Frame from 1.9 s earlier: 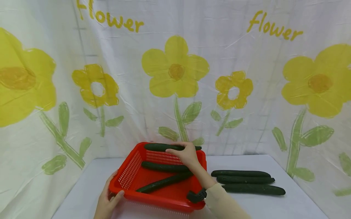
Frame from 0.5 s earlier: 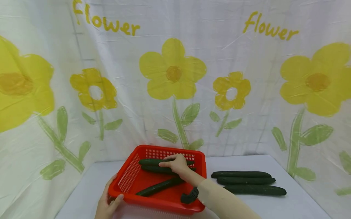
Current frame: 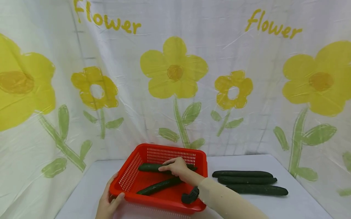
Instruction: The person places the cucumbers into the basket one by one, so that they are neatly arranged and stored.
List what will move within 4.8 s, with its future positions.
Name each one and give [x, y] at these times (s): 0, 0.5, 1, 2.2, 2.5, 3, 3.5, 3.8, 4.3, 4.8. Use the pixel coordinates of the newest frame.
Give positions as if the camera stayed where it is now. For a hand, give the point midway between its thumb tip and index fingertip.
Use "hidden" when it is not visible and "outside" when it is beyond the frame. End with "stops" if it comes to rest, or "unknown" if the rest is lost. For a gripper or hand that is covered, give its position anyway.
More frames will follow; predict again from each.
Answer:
dark green cucumber: [166, 168] [167, 176] stops
right hand: [158, 167] [159, 165] [158, 160] [205, 163] [220, 173] [249, 180] [253, 183] [250, 184] [248, 188] [250, 187]

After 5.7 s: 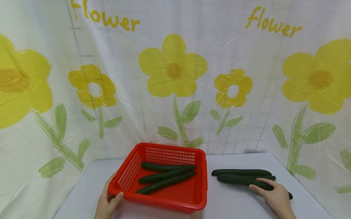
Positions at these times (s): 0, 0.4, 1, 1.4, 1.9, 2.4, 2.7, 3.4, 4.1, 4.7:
long tapered green cucumber: [255, 182] [260, 174] [264, 168] [250, 171] [234, 169] [223, 166] [215, 163] [194, 158] [180, 152] [170, 150]
right hand: [252, 182] [257, 173] [259, 167] [246, 170] [229, 168] [219, 164] [212, 162] [191, 158] [177, 152] [167, 150]

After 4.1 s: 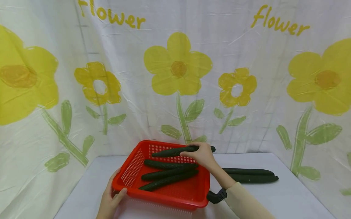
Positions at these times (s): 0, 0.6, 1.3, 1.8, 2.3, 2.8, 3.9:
long tapered green cucumber: [183, 150] [173, 148] [169, 149] [172, 154] [172, 159] stops
right hand: [180, 151] [170, 148] [165, 149] [168, 153] [168, 155] [167, 153] [183, 157]

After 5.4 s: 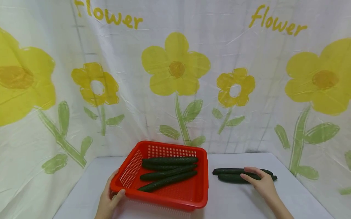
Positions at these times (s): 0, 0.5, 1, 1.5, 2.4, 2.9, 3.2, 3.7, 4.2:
thick green cucumber: [245, 178] [245, 178] [248, 180] [249, 181] [249, 180] [251, 177] [253, 174] [257, 166] [254, 165]
right hand: [241, 171] [248, 175] [247, 177] [246, 180] [246, 180] [248, 177] [249, 174] [254, 166] [251, 164]

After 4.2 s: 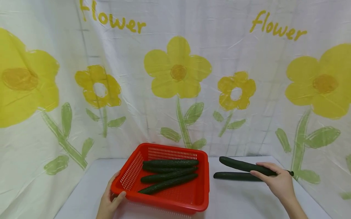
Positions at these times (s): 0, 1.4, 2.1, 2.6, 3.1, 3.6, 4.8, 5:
thick green cucumber: [255, 168] [189, 155] [174, 150] [168, 156] [167, 165] [169, 178] stops
right hand: [252, 167] [189, 154] [171, 149] [164, 155] [163, 164] [165, 162] [171, 157] [185, 158]

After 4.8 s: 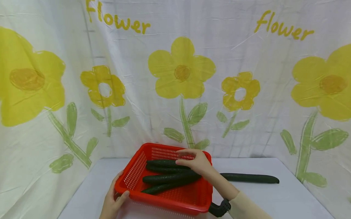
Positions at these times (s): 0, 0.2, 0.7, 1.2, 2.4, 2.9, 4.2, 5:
slender green cucumber: [248, 178] [248, 178] [248, 178] [248, 178] [248, 179] [248, 180] [249, 176] [255, 164]
right hand: [174, 157] [188, 159] [218, 163] [232, 163] [253, 177] [252, 180] [253, 176] [260, 166]

